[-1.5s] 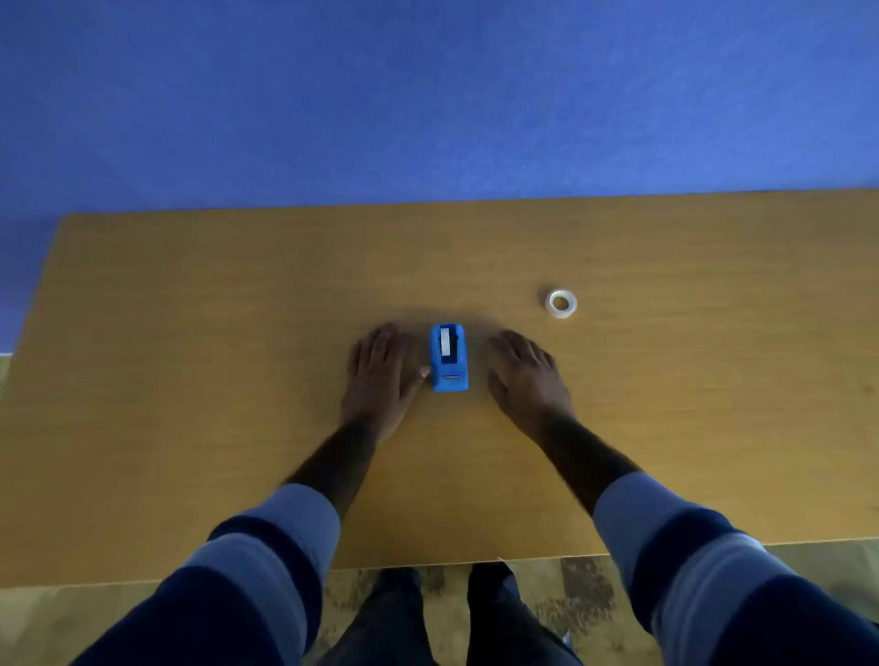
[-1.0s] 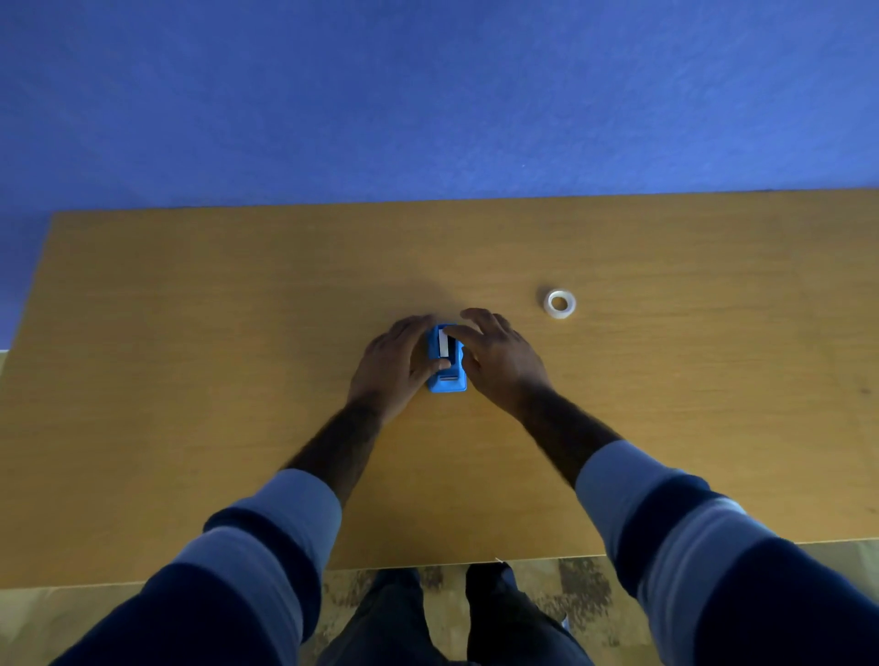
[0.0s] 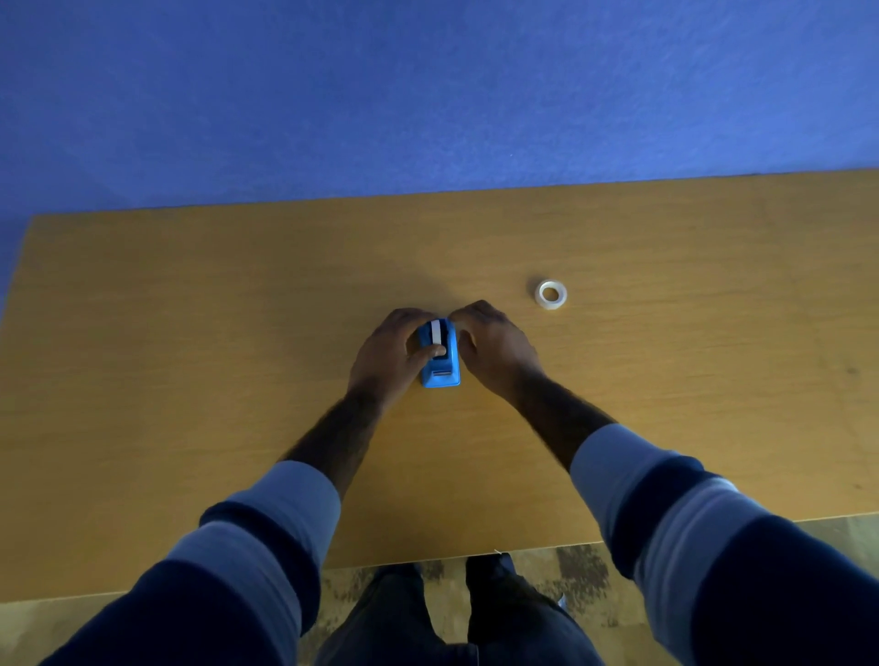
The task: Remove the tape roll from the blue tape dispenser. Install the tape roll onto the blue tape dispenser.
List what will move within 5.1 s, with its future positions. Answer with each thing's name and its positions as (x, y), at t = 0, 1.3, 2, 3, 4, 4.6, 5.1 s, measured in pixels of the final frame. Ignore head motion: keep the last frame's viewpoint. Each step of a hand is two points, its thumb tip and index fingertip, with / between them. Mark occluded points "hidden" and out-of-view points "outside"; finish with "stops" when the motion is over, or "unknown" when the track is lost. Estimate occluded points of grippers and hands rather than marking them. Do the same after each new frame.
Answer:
thin white tape roll: (437, 334) (428, 266) (436, 251) stops
translucent tape roll: (551, 294) (551, 294) (551, 294) (551, 294) (550, 292) (543, 309) (510, 303)
small black tape spindle: (442, 336) (444, 273) (463, 282) (438, 307) (424, 319) (427, 313) (435, 306)
left hand: (438, 348)/(436, 316) (434, 285)/(434, 248) (439, 269)/(436, 233) (431, 308)/(439, 307) (420, 327)/(422, 313) (423, 321)/(426, 304) (430, 314)/(434, 297)
right hand: (462, 333)/(451, 320) (451, 275)/(446, 270) (467, 281)/(465, 273) (446, 315)/(440, 303) (539, 296)/(554, 285) (538, 316)/(549, 299) (504, 289)/(509, 278)

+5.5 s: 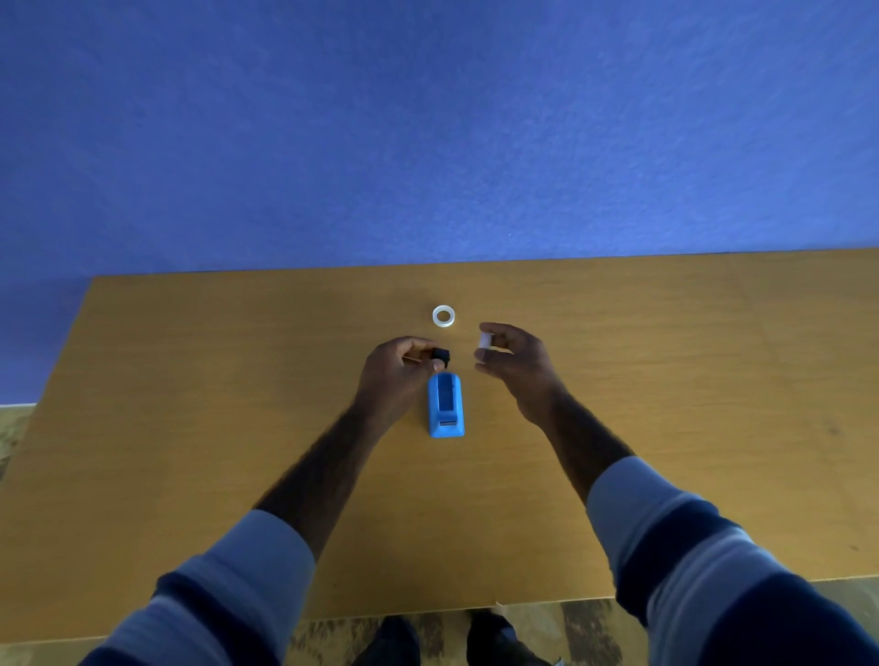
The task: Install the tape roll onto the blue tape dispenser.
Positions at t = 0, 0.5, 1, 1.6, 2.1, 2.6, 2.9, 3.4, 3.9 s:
translucent tape roll: (485, 345) (455, 350) (453, 351) (446, 357) (444, 376) (443, 388) stops
small black tape spindle: (441, 356) (438, 351) (440, 352) (442, 359) (441, 377) (440, 389) stops
left hand: (437, 363)/(440, 349) (438, 357)/(438, 344) (441, 361)/(438, 349) (441, 366)/(441, 357) (439, 383)/(439, 374) (436, 395)/(436, 386) stops
right hand: (475, 354)/(480, 329) (450, 363)/(448, 339) (449, 360)/(445, 339) (444, 371)/(445, 340) (443, 392)/(442, 359) (447, 402)/(440, 377) stops

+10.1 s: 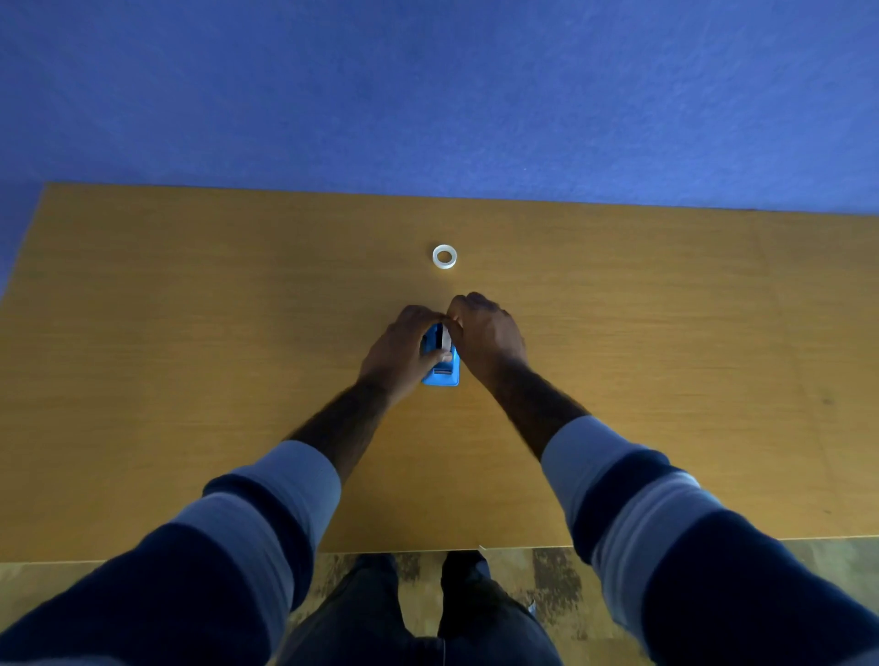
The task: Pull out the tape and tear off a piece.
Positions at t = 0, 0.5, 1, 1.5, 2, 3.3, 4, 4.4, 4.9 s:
right hand: (451, 318)/(458, 322) (455, 328)/(458, 331) (454, 337)/(458, 334) (452, 321)/(458, 329) (451, 334)/(454, 328) (450, 329)/(454, 330) (451, 334)/(455, 331) (453, 326)/(457, 330) (454, 321)/(459, 330)

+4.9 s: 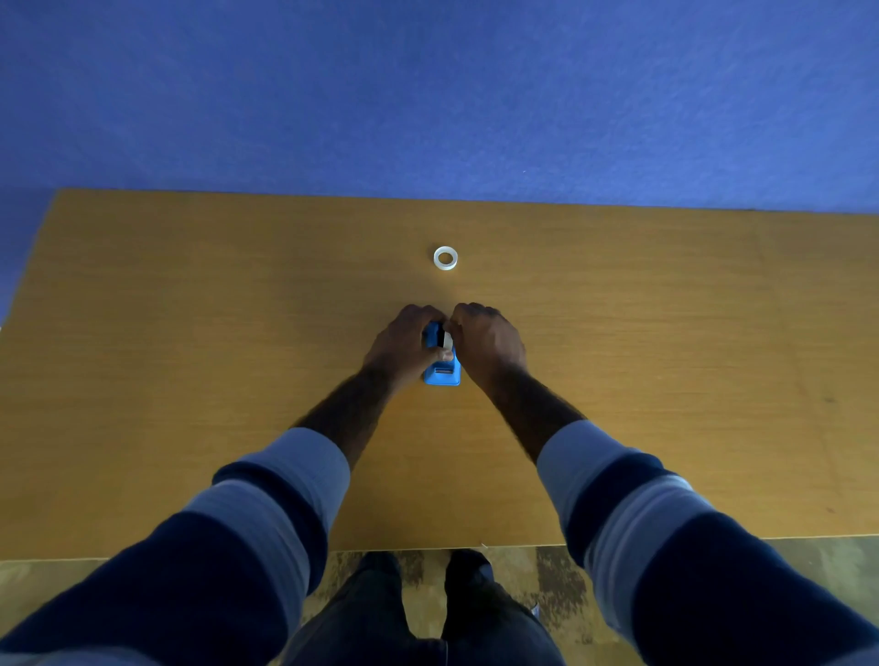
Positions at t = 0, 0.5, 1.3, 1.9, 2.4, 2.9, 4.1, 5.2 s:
left hand: (446, 357)/(445, 328) (447, 358)/(444, 328) (444, 356)/(443, 326) (446, 362)/(441, 319) (432, 391)/(447, 318) stops
right hand: (454, 321)/(460, 330) (454, 321)/(461, 333) (459, 316)/(458, 326) (454, 322)/(457, 329) (452, 340)/(454, 337) (468, 365)/(464, 373) (440, 334)/(439, 347) (446, 370)/(440, 373)

